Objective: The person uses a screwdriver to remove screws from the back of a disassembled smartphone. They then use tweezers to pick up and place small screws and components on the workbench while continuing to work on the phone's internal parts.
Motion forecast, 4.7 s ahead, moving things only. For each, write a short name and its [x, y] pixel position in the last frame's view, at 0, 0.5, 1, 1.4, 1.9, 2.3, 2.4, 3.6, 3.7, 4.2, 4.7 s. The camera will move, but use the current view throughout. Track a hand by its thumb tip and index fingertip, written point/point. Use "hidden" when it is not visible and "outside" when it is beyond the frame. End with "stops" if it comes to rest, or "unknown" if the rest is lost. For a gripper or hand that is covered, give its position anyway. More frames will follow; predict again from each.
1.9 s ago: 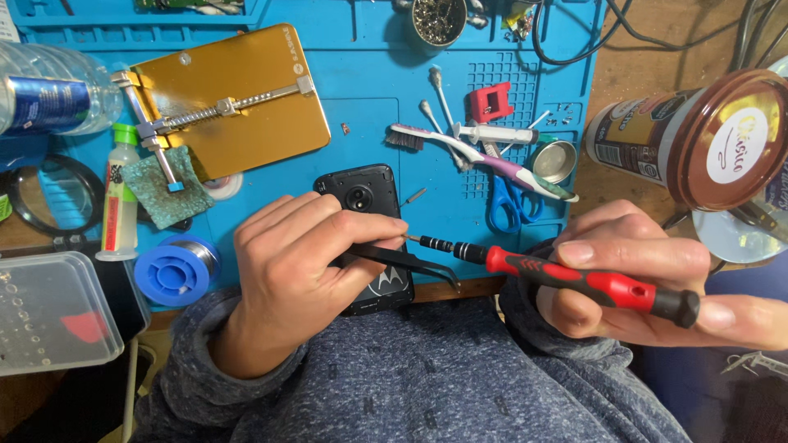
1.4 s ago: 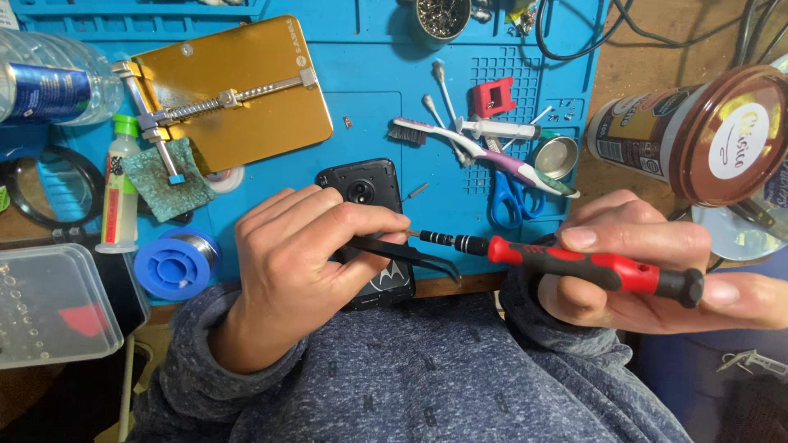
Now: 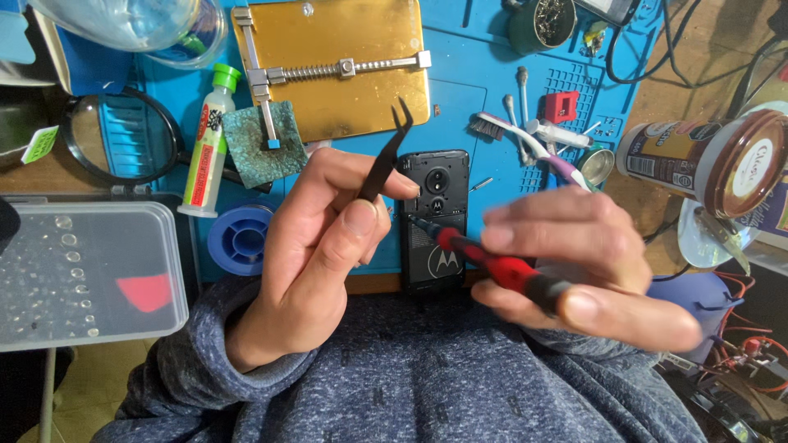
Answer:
right hand: [484, 281]/[583, 301] [463, 285]/[567, 318] [470, 273]/[531, 266] [488, 282]/[583, 295] [468, 282]/[578, 292] [482, 276]/[554, 303] [478, 275]/[577, 302] [458, 266]/[572, 308] [473, 280]/[566, 294] [469, 265]/[572, 305] [465, 263]/[467, 257]

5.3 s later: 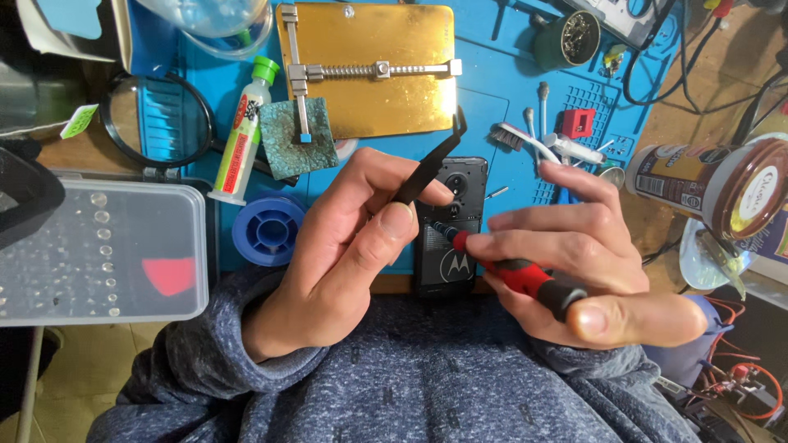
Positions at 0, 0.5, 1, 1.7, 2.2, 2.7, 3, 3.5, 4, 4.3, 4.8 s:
red and black screwdriver: [506, 267] [511, 263] [636, 262] [710, 272] [711, 292] [710, 302] [703, 303] stops
black curved tweezers: [422, 174] [422, 175] [425, 174] [558, 172] [587, 116] [583, 119] [575, 120] [577, 113] [567, 132] [561, 136] [587, 108]
left hand: [404, 211]/[435, 199] [406, 215]/[438, 199] [405, 215]/[440, 199] [545, 165]/[557, 151] [592, 124]/[593, 106] [592, 121]/[592, 110] [584, 126]/[586, 112] [580, 116]/[583, 102] [566, 131]/[560, 118] [566, 140]/[559, 123] [594, 114]/[601, 98]
right hand: [491, 262]/[487, 255] [474, 259]/[598, 305] [634, 286]/outside [718, 294]/outside [672, 300]/outside [688, 328]/outside [686, 334]/outside [683, 323]/outside [677, 321]/outside [697, 331]/outside [705, 325]/outside

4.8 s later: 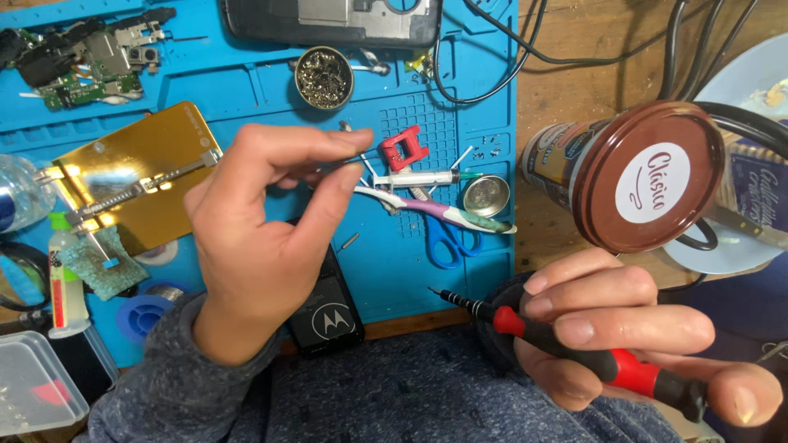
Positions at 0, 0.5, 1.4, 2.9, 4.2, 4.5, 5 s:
red and black screwdriver: [569, 349] [570, 347] [566, 347] [597, 329] [595, 320] [588, 321] [585, 330]
black curved tweezers: [330, 165] [337, 156] [345, 160] [315, 286] [330, 318] [327, 326] [327, 325]
red magnetizer block: [403, 148] [409, 148] [419, 148] stops
tiny screw: hidden hidden hidden [391, 281] [412, 312] [404, 321] [402, 315]
left hand: [351, 164]/[342, 148] [352, 168]/[348, 152] [365, 155]/[357, 142] [295, 299]/[304, 283] [402, 344]/[394, 310] [400, 331]/[388, 319] [398, 324]/[384, 316]
right hand: [582, 381]/[723, 383] [580, 377]/[726, 382] [582, 387]/[714, 381] [668, 389]/[727, 355] [578, 315]/[717, 323] [575, 337]/[707, 343] [597, 361]/[724, 358]

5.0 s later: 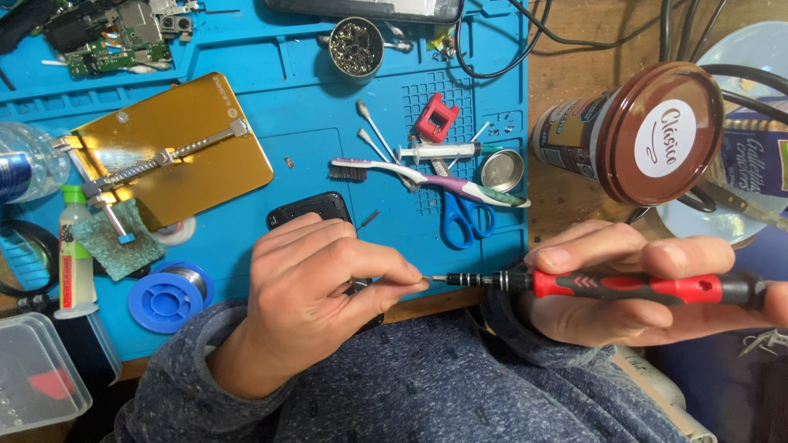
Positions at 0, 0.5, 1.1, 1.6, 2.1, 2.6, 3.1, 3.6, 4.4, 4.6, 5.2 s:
red and black screwdriver: [603, 285] [602, 291] [593, 301] [564, 281] [549, 264] [483, 224] [362, 224] [251, 240] [313, 236] [394, 232] [446, 228]
black curved tweezers: [355, 285] [350, 287] [345, 290] [331, 288] [284, 310] hidden hidden hidden hidden [239, 368] hidden
tiny screw: [426, 278] [419, 284] [417, 285] [400, 284] [384, 271] [336, 202] hidden hidden hidden hidden [291, 319]
left hand: [425, 283]/[413, 272] [424, 284]/[410, 275] [420, 289]/[405, 274] [402, 291]/[389, 275] [378, 308]/[348, 278] [329, 363]/[344, 329] [326, 328]/[330, 295] [316, 319]/[328, 297] [299, 336]/[316, 329] [305, 342]/[275, 320] [302, 324]/[289, 311]
right hand: [618, 313]/[739, 293] [638, 326]/[752, 296] [645, 340]/[744, 297] [633, 333]/[666, 255] [593, 278]/[653, 244] [519, 252]/[589, 223] [373, 251]/[358, 199] [303, 273]/[235, 271] [384, 250]/[259, 245] [428, 236]/[461, 152] [529, 250]/[556, 169]

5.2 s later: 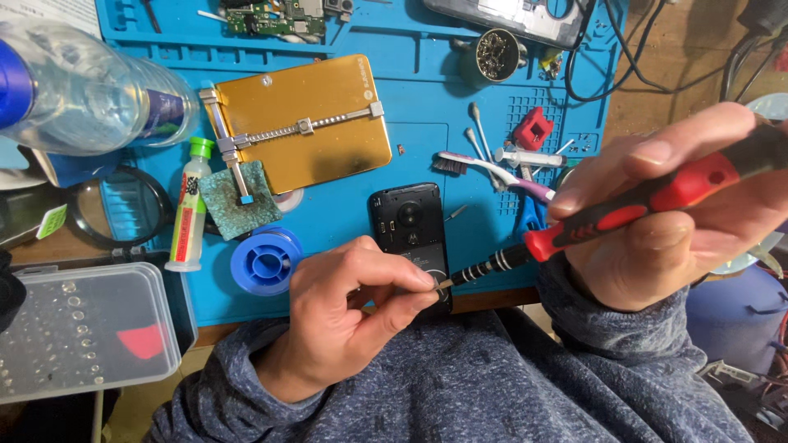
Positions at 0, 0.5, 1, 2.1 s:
red and black screwdriver: [609, 217] [623, 249] [625, 293] [621, 287]
right hand: [698, 240]/[761, 172] [697, 260]/[742, 205] [647, 328]/[678, 261] [689, 330]/[695, 280]

